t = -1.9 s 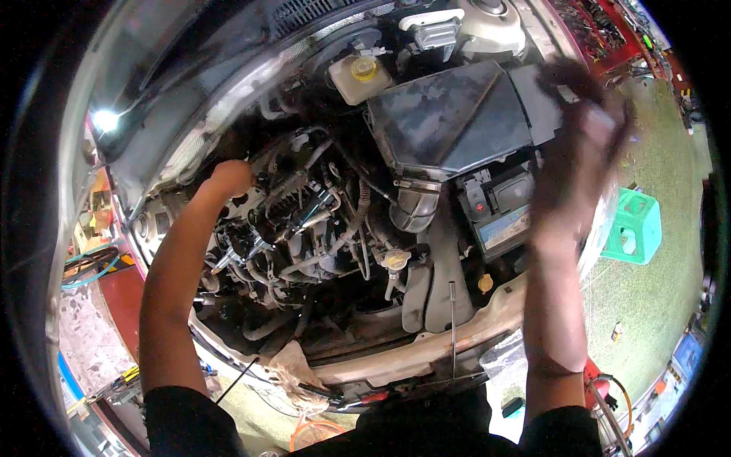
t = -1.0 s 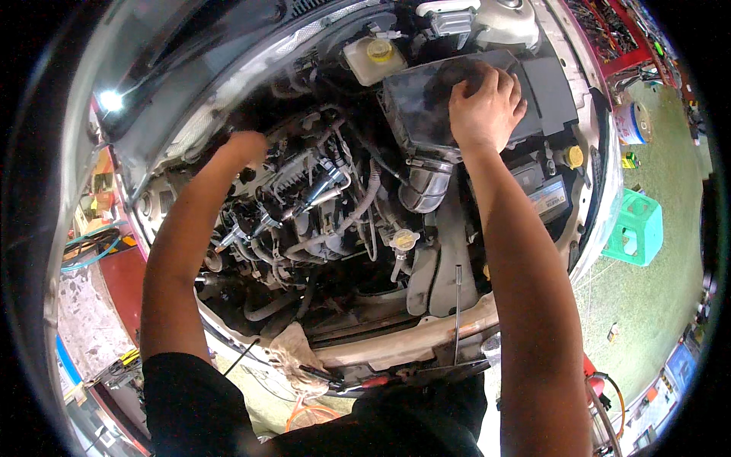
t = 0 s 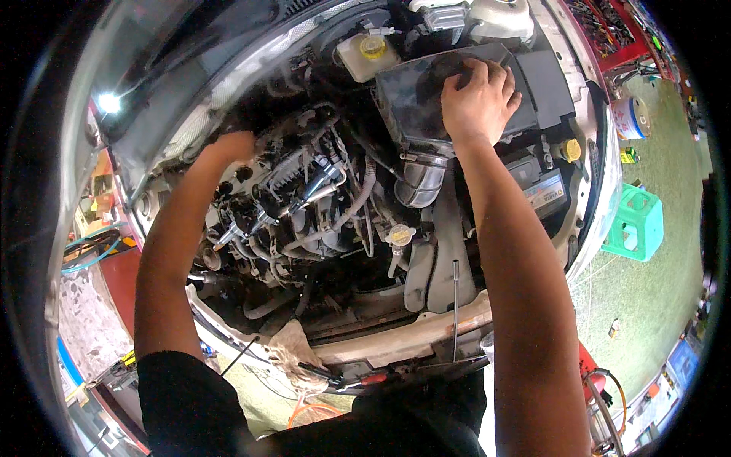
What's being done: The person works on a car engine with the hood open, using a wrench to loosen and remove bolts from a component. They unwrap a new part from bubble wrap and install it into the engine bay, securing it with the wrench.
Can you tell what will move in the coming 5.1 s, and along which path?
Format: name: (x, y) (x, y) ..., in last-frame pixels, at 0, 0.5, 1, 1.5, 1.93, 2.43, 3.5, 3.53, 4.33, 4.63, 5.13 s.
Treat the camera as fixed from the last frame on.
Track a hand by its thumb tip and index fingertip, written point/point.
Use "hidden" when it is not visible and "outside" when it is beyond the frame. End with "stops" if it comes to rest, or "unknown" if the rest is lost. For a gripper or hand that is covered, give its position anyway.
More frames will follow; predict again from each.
chrome socket extension bar: hidden hidden hidden hidden hidden (258, 133) (272, 135) (274, 133) (281, 130) (285, 139) hidden
left hand: (256, 158)/(246, 155) (249, 159)/(247, 156) (248, 166)/(243, 168) (246, 161)/(248, 157) (238, 148)/(225, 144) (235, 127)/(218, 132) (269, 124)/(256, 125) (271, 123)/(259, 124) (275, 123)/(267, 123) (282, 125)/(273, 118) (278, 118)/(269, 113)

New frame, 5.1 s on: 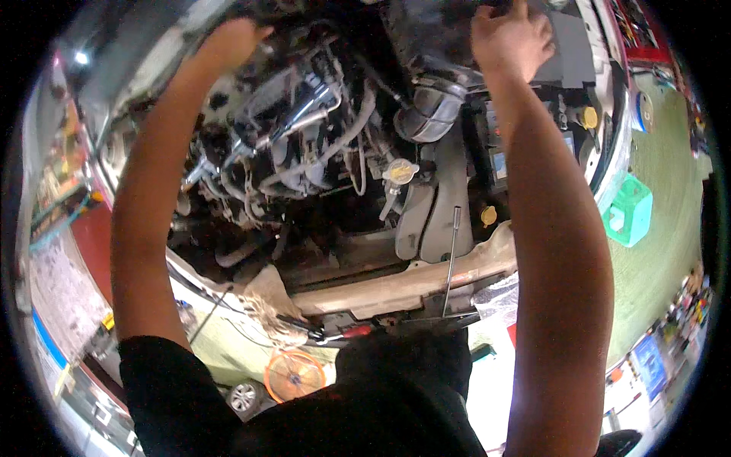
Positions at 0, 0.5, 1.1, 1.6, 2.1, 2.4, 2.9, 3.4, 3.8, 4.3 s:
chrome socket extension bar: hidden hidden hidden (280, 27) (284, 23) (292, 22) (296, 22) (299, 23) (294, 26) (293, 28)
left hand: (270, 34)/(259, 29) (282, 236)/(278, 229) (248, 279)/(234, 286) (251, 280)/(235, 284) (251, 280)/(235, 283) (252, 280)/(235, 282) stops
right hand: (499, 12)/(524, 7) (496, 0)/outside outside (288, 17)/(270, 23) (283, 18)/(288, 12) (290, 17)/(285, 13) (286, 19)/(292, 10) (281, 18)/(296, 4) (280, 20)/(292, 10) (275, 27)/(291, 14)

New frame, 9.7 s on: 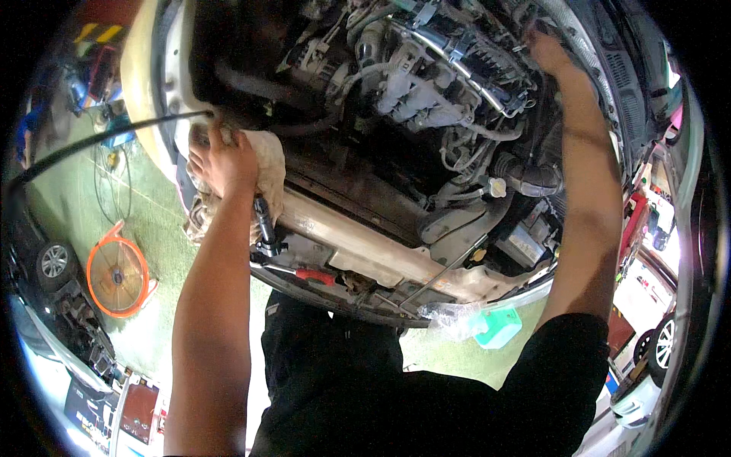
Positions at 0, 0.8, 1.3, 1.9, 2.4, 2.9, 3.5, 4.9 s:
red-handled ratchet wrench: (299, 273) (299, 273) (299, 273) (299, 273) (299, 273) (299, 273) (284, 267) (542, 62)
left hand: (233, 131)/(214, 118) (230, 133)/(215, 119) (240, 130)/(222, 115) (234, 131)/(216, 122) (236, 129)/(214, 119) (236, 127)/(215, 119) (229, 140)/(209, 125) (544, 39)/(528, 42)
right hand: (521, 35)/(527, 38) (513, 36)/(520, 40) (526, 50)/(525, 46) (527, 42)/(529, 46) unknown

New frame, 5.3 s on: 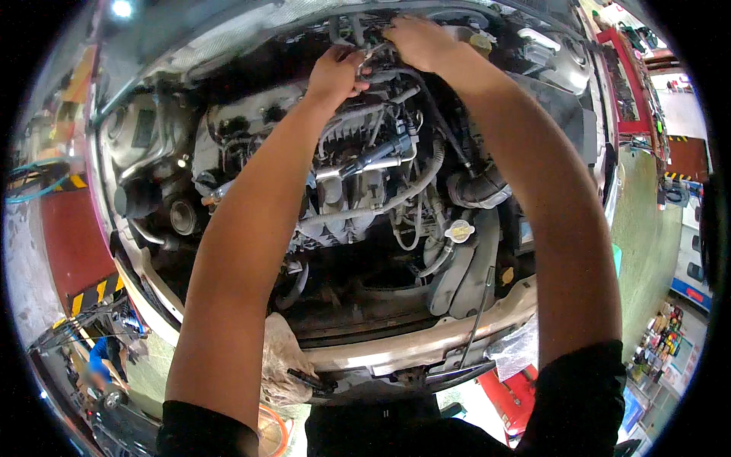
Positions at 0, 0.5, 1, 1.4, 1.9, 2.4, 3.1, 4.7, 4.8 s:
red-handled ratchet wrench: (386, 45) (382, 87) (384, 74) (403, 65) (408, 52) (403, 95) (410, 89) (393, 98) (397, 91)
left hand: (362, 53)/(360, 55) (362, 55)/(369, 59) (375, 65)/(374, 62) (371, 53)/(376, 53) (364, 58)/(369, 61) (364, 46)/(364, 51) (366, 49)/(370, 50) (367, 51)/(360, 55) (363, 53)/(355, 55)
right hand: (397, 49)/(392, 38) (400, 117)/(404, 111) (397, 101)/(399, 97) (412, 65)/(405, 56) (419, 67)/(417, 57) (413, 120)/(426, 107) (417, 107)/(428, 95) (419, 117)/(418, 104) (420, 110)/(416, 99)

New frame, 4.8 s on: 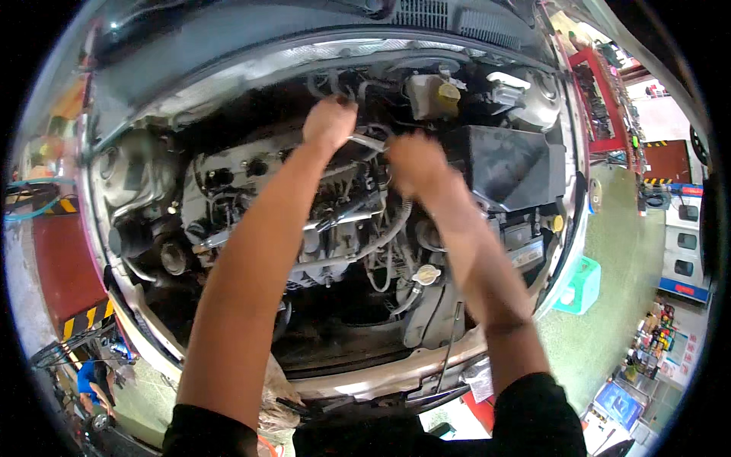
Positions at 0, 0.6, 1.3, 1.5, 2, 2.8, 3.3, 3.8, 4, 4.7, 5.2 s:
red-handled ratchet wrench: (379, 146) (425, 123) (408, 121) (407, 121) (420, 107) (358, 67) (332, 166) (338, 161) (355, 131) (329, 150) (332, 148)
left hand: (351, 107)/(343, 106) (352, 112)/(352, 112) (354, 98)/(354, 100) (356, 96)/(355, 98) (366, 116)/(362, 116) (317, 59)/(322, 69) (316, 112)/(317, 115) (317, 107)/(319, 113) (315, 111)/(318, 119) (305, 109)/(309, 121) (307, 109)/(308, 119)
right hand: (400, 165)/(397, 152) (419, 115)/(422, 102) (417, 120)/(423, 113) (416, 123)/(421, 117) (427, 131)/(430, 126) (378, 73)/(382, 60) (342, 194)/(351, 182) (356, 197)/(358, 185) (374, 140)/(373, 129) (360, 179)/(357, 172) (357, 179)/(355, 171)

